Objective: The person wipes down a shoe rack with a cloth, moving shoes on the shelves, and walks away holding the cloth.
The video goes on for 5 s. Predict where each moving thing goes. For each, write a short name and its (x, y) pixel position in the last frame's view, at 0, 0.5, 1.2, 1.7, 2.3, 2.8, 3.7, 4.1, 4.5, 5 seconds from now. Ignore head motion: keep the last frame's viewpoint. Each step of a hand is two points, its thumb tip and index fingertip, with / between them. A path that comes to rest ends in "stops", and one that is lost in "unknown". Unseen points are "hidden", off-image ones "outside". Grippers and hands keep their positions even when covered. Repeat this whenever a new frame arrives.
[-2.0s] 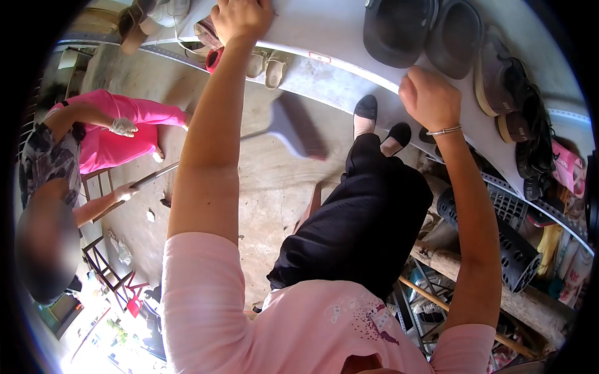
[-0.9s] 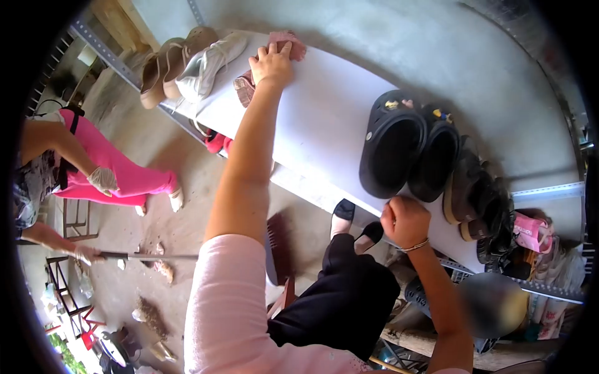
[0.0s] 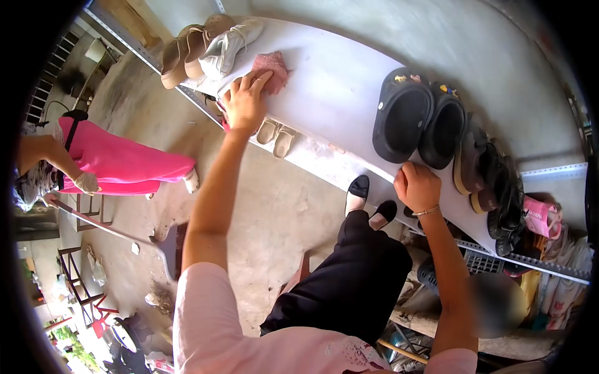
pink cloth: (266, 75) (320, 116) (371, 81) (343, 77) (350, 97) (348, 107) (324, 96) stops
black clog with charms: (402, 116) (402, 116) (402, 116) (382, 118) (411, 118) stops
left hand: (262, 93)/(271, 74) (302, 127)/(322, 114) (380, 73)/(389, 66) (349, 90)/(349, 71) (334, 102)/(346, 85) (338, 131)/(357, 108) (325, 109)/(325, 94) stops

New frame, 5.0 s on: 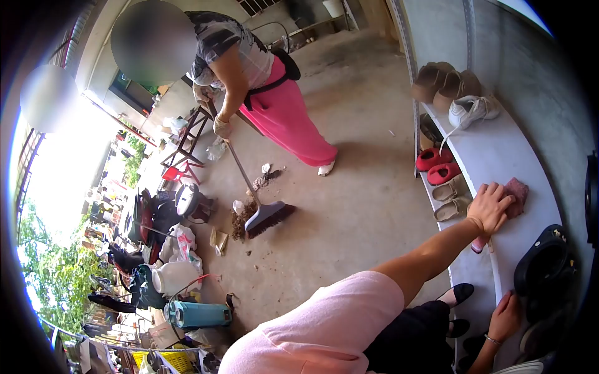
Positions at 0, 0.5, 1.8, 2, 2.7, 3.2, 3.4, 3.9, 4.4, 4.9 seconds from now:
pink cloth: (512, 200) (512, 200) (482, 239) (482, 240) (514, 209) (534, 173) (517, 153) (519, 176) (453, 238) (504, 326)
left hand: (504, 216)/(510, 200) (504, 217)/(510, 201) (507, 213)/(514, 200) (506, 214)/(515, 201) (508, 216)/(519, 208) (535, 173)/(540, 161) (522, 149)/(524, 134) (519, 179)/(527, 169) (467, 229)/(476, 235) (496, 308)/(507, 310)
right hand: (509, 293)/(509, 299) (508, 294)/(509, 301) (510, 292)/(510, 299) (510, 293)/(510, 301) (509, 294)/(509, 302) (507, 296)/(508, 304) (508, 296)/(508, 305) (507, 295)/(508, 303) (487, 316)/(486, 321) (490, 338)/(513, 333)

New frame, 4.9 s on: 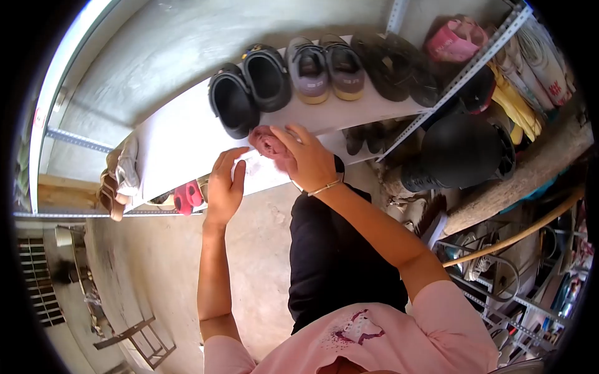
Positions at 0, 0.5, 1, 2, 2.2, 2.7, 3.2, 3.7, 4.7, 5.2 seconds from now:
pink cloth: (271, 146) (391, 119) (426, 211) (366, 198) (347, 242) (288, 344) (335, 328) (249, 325) (215, 308) (187, 161)
stool with red printed top: hidden (413, 261) (413, 261) (413, 261) (413, 261) (413, 261) (353, 303) (237, 274) (212, 268) (212, 268)
left hand: (244, 167)/(247, 152) (267, 171)/(262, 137) (269, 171)/(263, 136) (247, 178)/(254, 146) (235, 203)/(249, 173) (263, 269)/(273, 262) (341, 279)/(339, 267) (234, 249)/(235, 249) (149, 244)/(153, 240) (142, 257)/(147, 257)
right hand: (286, 158)/(278, 131) (405, 136)/(400, 114) (436, 218)/(437, 196) (372, 206)/(372, 194) (352, 253)/(359, 242) (297, 343)/(311, 343) (344, 332)/(354, 325) (253, 325)/(262, 318) (219, 299)/(226, 300) (182, 141)/(197, 126)

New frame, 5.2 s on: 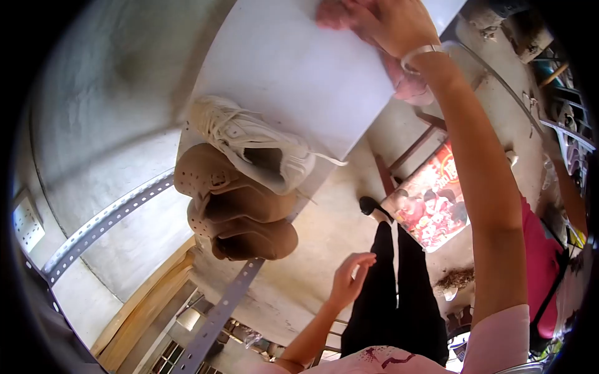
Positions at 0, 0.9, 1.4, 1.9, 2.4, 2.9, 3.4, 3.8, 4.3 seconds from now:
pink cloth: (376, 42) (338, 86) (404, 240) (420, 240) (427, 240) (426, 243) (417, 244) (223, 189) (192, 170)
white sneaker: (255, 145) (255, 145) (259, 125) outside stops
pair of brown clogs: (238, 206) (238, 206) (238, 206) (238, 206) (234, 201) (221, 141) (290, 39) stops
left hand: (365, 263)/(371, 255) (280, 256)/(264, 246) (319, 161)/(291, 155) (401, 36)/outside (262, 225)/(233, 223) (228, 156)/(200, 152) (422, 210)/(400, 150) (238, 183)/(210, 159) (196, 152)/(179, 145)
right hand: (349, 12)/outside (367, 114)/(347, 85) (416, 239)/(418, 231) (428, 242)/(431, 232) (434, 240)/(436, 231) (433, 243)/(435, 233) (428, 224)/(418, 209) (407, 109)/(391, 114) (358, 44)/(363, 44)

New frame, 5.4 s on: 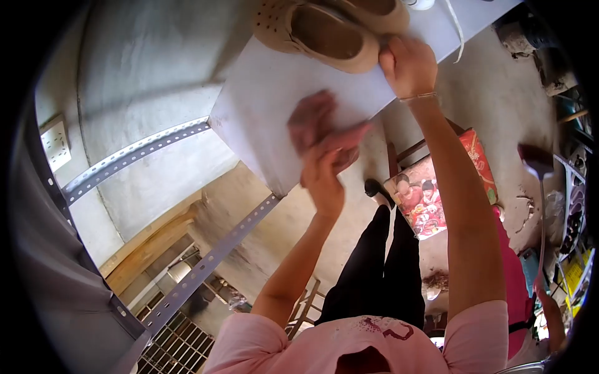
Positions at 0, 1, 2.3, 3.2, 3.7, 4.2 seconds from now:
pink cloth: (323, 133) (310, 325) (277, 341) (254, 356) (269, 356) (274, 363)
left hand: (333, 164)/(336, 150) (301, 316)/(304, 314) (276, 345)/(276, 341) (257, 360)/(255, 357) (271, 360)/(273, 359) (275, 364)/(277, 364)
right hand: (384, 49)/(391, 48) (459, 263)/(459, 263) (269, 255)/(273, 254) (233, 308)/(234, 308) (229, 299)/(230, 300) (256, 353)/(257, 352)

